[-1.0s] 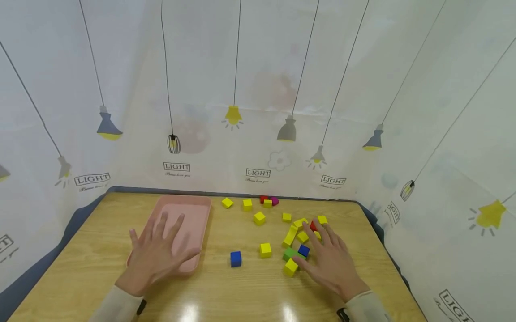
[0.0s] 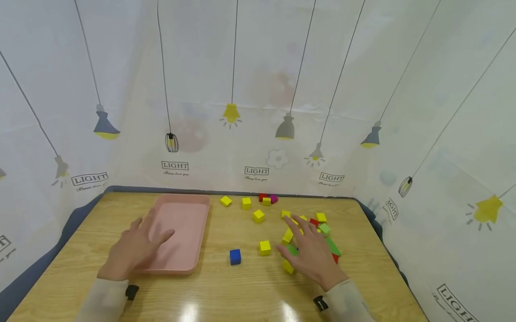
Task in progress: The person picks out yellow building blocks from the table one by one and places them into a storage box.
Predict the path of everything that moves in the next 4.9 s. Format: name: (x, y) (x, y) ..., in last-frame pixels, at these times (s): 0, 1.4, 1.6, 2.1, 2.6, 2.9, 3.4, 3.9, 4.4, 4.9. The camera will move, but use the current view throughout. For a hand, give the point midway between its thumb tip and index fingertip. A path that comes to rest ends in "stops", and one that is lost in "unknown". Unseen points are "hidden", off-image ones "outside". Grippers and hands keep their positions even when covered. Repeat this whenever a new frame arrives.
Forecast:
yellow cube block: (264, 248) (264, 248) (264, 248) (263, 247) (259, 247) (247, 241) (203, 245) (178, 255) (181, 263) (181, 263)
left hand: (168, 214) (152, 219) stops
right hand: (280, 227) (263, 236) (261, 239) (260, 244) (256, 242) (246, 238) (207, 240) (182, 251) (187, 246) (214, 219)

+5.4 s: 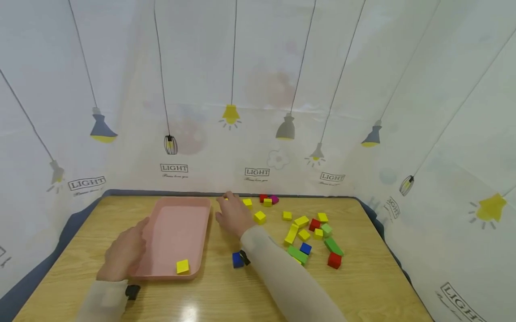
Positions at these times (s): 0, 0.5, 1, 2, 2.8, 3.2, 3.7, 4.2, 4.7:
yellow cube block: (226, 199) (224, 200) (222, 202) hidden (197, 236) (171, 255) (163, 267) stops
right hand: (219, 205) (222, 206) (225, 206) (232, 221) (197, 236) (175, 253) (169, 257) (185, 242) (206, 228)

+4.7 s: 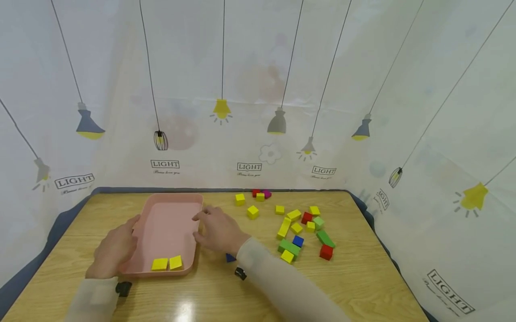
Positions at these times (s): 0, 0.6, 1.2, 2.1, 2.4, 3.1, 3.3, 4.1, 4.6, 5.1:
yellow cube block: (239, 199) (239, 199) (239, 199) (239, 199) (239, 198) (238, 200) (238, 201) (232, 203) (214, 207) (189, 219)
right hand: (198, 224) (232, 211) (248, 202) (239, 197) (239, 198) (238, 200) (238, 201) (232, 203) (214, 207) (191, 219)

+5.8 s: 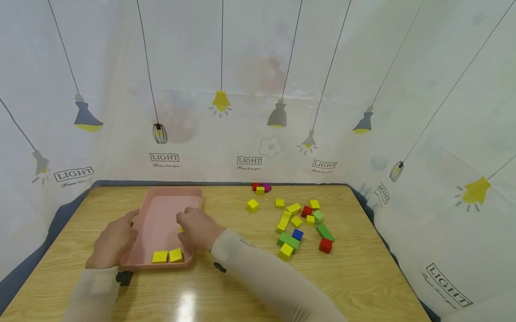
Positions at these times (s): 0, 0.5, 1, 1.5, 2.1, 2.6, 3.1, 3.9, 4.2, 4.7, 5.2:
yellow cube block: (252, 206) (252, 206) (252, 206) (252, 206) (252, 206) (250, 204) (249, 205) (244, 204) (238, 205) (221, 207) (194, 214)
right hand: (184, 227) (185, 221) (200, 211) (225, 204) (246, 201) (249, 203) (249, 204) (243, 203) (238, 204) (222, 206) (197, 213)

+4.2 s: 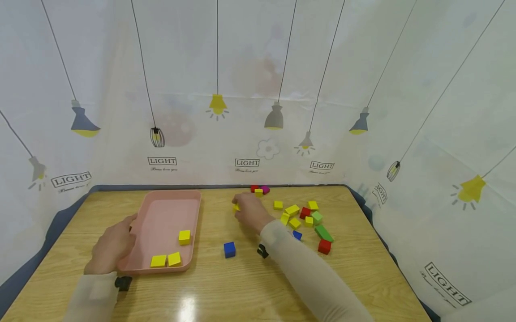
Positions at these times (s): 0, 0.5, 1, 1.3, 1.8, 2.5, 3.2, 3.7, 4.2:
yellow cube block: (236, 207) (219, 209) (193, 217) (175, 227) (158, 239) (152, 250) stops
right hand: (236, 206) (220, 209) (195, 216) (179, 225) (163, 236) (163, 234) (202, 209) (229, 197) (249, 192)

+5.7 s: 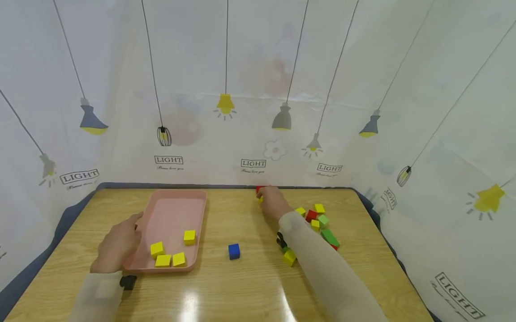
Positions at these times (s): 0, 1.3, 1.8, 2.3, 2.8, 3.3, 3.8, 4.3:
small yellow block: (260, 199) (240, 208) (225, 215) (211, 222) (193, 232) (183, 242) (185, 250) (186, 247)
right hand: (261, 199) (240, 207) (226, 214) (213, 220) (196, 231) (187, 240) (188, 247) (190, 244)

